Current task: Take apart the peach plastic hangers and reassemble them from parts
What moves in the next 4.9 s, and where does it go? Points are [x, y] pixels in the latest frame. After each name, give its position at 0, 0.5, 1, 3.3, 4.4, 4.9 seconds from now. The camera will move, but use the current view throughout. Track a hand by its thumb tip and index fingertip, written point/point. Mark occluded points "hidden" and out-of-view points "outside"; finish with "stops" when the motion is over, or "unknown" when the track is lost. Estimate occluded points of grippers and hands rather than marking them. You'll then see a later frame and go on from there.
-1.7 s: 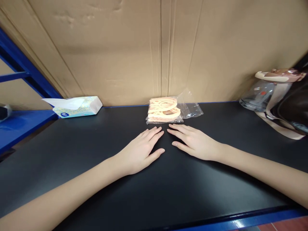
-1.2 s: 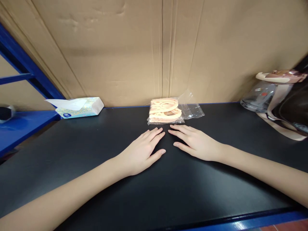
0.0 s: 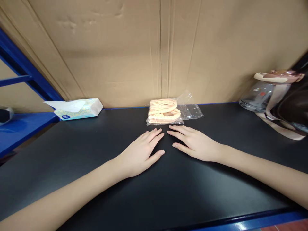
clear plastic bag: [173, 107] [173, 107] [172, 107] [218, 108] [226, 109] [226, 109]
clear plastic bag: [182, 115] [182, 115] [182, 115] [175, 113] hidden [182, 110]
bunch of folded peach hangers: [163, 108] [163, 108] [163, 108] [184, 179] stops
bunch of folded peach hangers: [163, 118] [163, 118] [163, 118] [164, 114] [175, 143] [174, 159]
right hand: [174, 145]/[168, 132] [194, 102]/[188, 98] [169, 100]/[171, 106] [219, 98]/[217, 94] [177, 137]/[180, 127] [216, 93]/[191, 112]

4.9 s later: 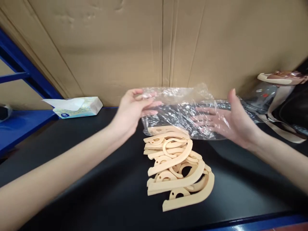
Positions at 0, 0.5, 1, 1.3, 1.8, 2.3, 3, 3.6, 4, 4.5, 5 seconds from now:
clear plastic bag: [233, 112] [233, 112] [233, 112] [233, 112] [233, 112] [233, 112] [233, 112] [233, 112] [233, 112] [219, 110] [224, 112]
clear plastic bag: [183, 112] [228, 107] [215, 98] [215, 98] [215, 98] [215, 98] [215, 98] [215, 98] [215, 98] [212, 101] [219, 105]
peach hanger end piece: hidden hidden [155, 140] [147, 98] [150, 98] [146, 114] hidden hidden hidden hidden hidden
peach hanger arm: hidden hidden [176, 135] [169, 101] [171, 85] [171, 89] [172, 94] [181, 112] [185, 109] stops
peach hanger hook: hidden hidden [166, 144] [162, 123] [179, 106] [171, 104] [161, 103] [162, 101] hidden hidden hidden
peach hanger arm: hidden hidden [181, 154] [184, 135] [192, 121] [175, 110] [157, 98] [159, 98] [155, 101] [149, 102] [149, 103]
peach hanger end piece: hidden hidden [156, 167] [169, 162] [176, 140] [162, 127] [147, 114] [157, 110] [151, 115] [146, 116] [145, 116]
left hand: [154, 100]/[144, 93] [156, 121]/[152, 119] [152, 140]/[146, 143] [154, 102]/[148, 98] [156, 81]/[157, 91] [150, 102]/[147, 106] [164, 104]/[165, 100] [164, 108]/[166, 106] [164, 95]/[159, 106] [158, 94]/[154, 104] [156, 94]/[154, 105]
right hand: [219, 96]/[192, 114] [238, 98]/[248, 88] [168, 138]/[170, 137] [163, 105]/[173, 112] [169, 85]/[165, 86] unknown

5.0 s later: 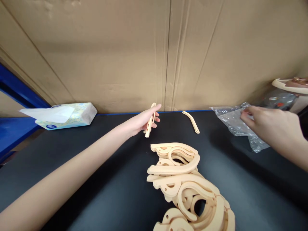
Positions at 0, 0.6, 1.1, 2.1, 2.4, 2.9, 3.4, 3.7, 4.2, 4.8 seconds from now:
clear plastic bag: [239, 126] [239, 124] [260, 121] stops
clear plastic bag: [236, 120] [237, 118] [261, 117] stops
peach hanger arm: [152, 114] [151, 114] [173, 111] [199, 103] [209, 93] [193, 103] [182, 115] [205, 106] [196, 114] [197, 121]
peach hanger end piece: [148, 130] [147, 130] [169, 129] [230, 127] [216, 129] [163, 124] [166, 126] [152, 119] [142, 126] [142, 126]
left hand: [161, 104]/[158, 116] [160, 105]/[157, 116] [166, 100]/[165, 113] [173, 111]/[170, 116] [172, 103]/[173, 118] [172, 109]/[175, 112] [175, 110]/[174, 121] [160, 109]/[159, 117] [166, 138]/[161, 136] [167, 126]/[163, 130]
right hand: [243, 115]/[250, 121] [233, 107]/[236, 109] [209, 97]/[202, 100] [188, 93]/[186, 98] [208, 86]/[216, 78] [199, 105]/[199, 103] [187, 119]/[180, 122] [195, 95]/[192, 103] [204, 121]/[202, 120] [186, 125]/[181, 120]

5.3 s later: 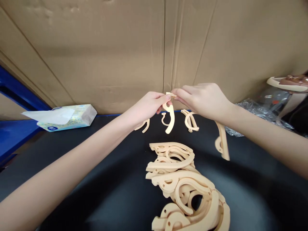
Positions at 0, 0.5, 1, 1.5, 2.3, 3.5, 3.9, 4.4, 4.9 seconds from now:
peach hanger end piece: [169, 117] [146, 115] hidden hidden hidden hidden hidden [140, 123] [140, 123]
peach hanger arm: [185, 101] [203, 98] [197, 97] [182, 105] [177, 104] [197, 119] stops
peach hanger hook: [190, 120] [236, 89] [193, 128] [160, 118] [166, 116] [170, 77] [178, 92] [175, 117] [170, 116]
peach hanger arm: [220, 128] [239, 125] [171, 108] [157, 96] [155, 112] [180, 82] [189, 97] [193, 114] [201, 101]
peach hanger end piece: [223, 148] [275, 133] [157, 110] [141, 97] [165, 152] [176, 129] [194, 141] [232, 142] [240, 130]
left hand: [169, 96]/[169, 109] [150, 108]/[148, 114] [156, 101]/[158, 107] [144, 95]/[151, 99] [166, 100]/[177, 115] [168, 76]/[173, 81] [180, 89]/[183, 92] [173, 112]/[173, 118] [172, 112]/[168, 113]
right hand: [182, 96]/[177, 97] [194, 84]/[192, 90] [204, 94]/[208, 92] [189, 110]/[187, 107] [179, 106]/[181, 109] [187, 81]/[179, 95] [185, 87]/[183, 80] [184, 108]/[181, 111] [192, 93]/[188, 90]

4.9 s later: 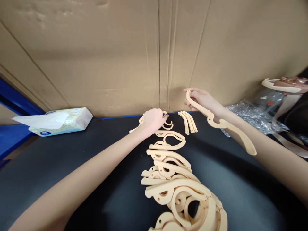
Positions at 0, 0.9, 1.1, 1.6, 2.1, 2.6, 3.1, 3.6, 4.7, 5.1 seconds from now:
peach hanger arm: [196, 105] [170, 116] [176, 123] [198, 102] [203, 102] [197, 116] [194, 124] stops
peach hanger end piece: [236, 133] [155, 121] [156, 114] [134, 123] [136, 117] stops
peach hanger end piece: [161, 133] [161, 133] [161, 133] [161, 133] [161, 133] [161, 133] [161, 126] [158, 117] [146, 119] [141, 119]
peach hanger arm: [177, 134] [177, 134] [177, 134] [177, 134] [177, 134] [177, 134] [178, 130] [174, 101] [183, 100] [171, 118]
peach hanger hook: [169, 140] [169, 140] [169, 140] [169, 140] [169, 140] [169, 140] [170, 137] [184, 124] [177, 113] [161, 121]
peach hanger arm: [176, 146] [176, 146] [176, 146] [176, 146] [176, 146] [176, 146] [177, 145] [200, 132] [156, 110] [152, 119]
peach hanger end piece: [158, 146] [158, 146] [158, 146] [158, 146] [158, 146] [158, 146] [158, 146] [194, 145] [142, 124] [156, 139]
left hand: [169, 114]/[165, 116] [160, 111]/[161, 123] [158, 110]/[157, 120] [139, 115]/[137, 117] [154, 129]/[157, 121] [157, 135]/[155, 128] [159, 123]/[157, 125] [161, 96]/[163, 107] [154, 115]/[159, 121] [163, 122]/[164, 122]
right hand: [188, 95]/[184, 92] [173, 117]/[170, 119] [173, 112]/[171, 118] [204, 99]/[203, 101] [206, 98]/[204, 98] [203, 122]/[196, 120] [189, 120]/[182, 116] [171, 98]/[167, 98] [190, 101]/[196, 100] [173, 127]/[171, 116]

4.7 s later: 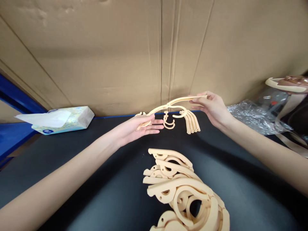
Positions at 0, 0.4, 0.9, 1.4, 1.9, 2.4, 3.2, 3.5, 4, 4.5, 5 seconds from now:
peach hanger arm: [185, 99] [173, 117] [175, 119] [202, 117] [198, 120] [199, 120] [200, 122] [200, 122] [200, 122] hidden hidden
peach hanger hook: [180, 112] [163, 120] [163, 123] hidden hidden hidden [169, 114] [168, 118] [169, 120] [169, 120] hidden
peach hanger arm: [158, 109] [154, 117] [160, 120] [157, 131] [156, 124] [162, 109] [187, 103] [193, 101] [174, 101] [178, 121] [170, 118]
peach hanger end piece: [144, 123] [158, 138] [145, 146] [150, 141] [154, 136] [158, 131] [216, 133] [213, 133] [155, 116] [163, 124] [159, 131]
left hand: [156, 114]/[161, 120] [165, 121]/[166, 121] [167, 123]/[165, 129] [156, 134]/[158, 133] [156, 125]/[156, 124] [159, 99]/[157, 110] [167, 110]/[168, 120] [172, 113]/[166, 118] [161, 108]/[162, 113] [163, 115]/[162, 125] [161, 116]/[163, 124]
right hand: [193, 100]/[198, 99] [175, 126]/[173, 115] [177, 115]/[173, 120] [199, 110]/[199, 111] [198, 112]/[195, 111] [159, 112]/[159, 113] [182, 96]/[179, 105] [189, 93]/[186, 93] [181, 102]/[181, 96] [174, 111]/[173, 115] [174, 120]/[168, 120]

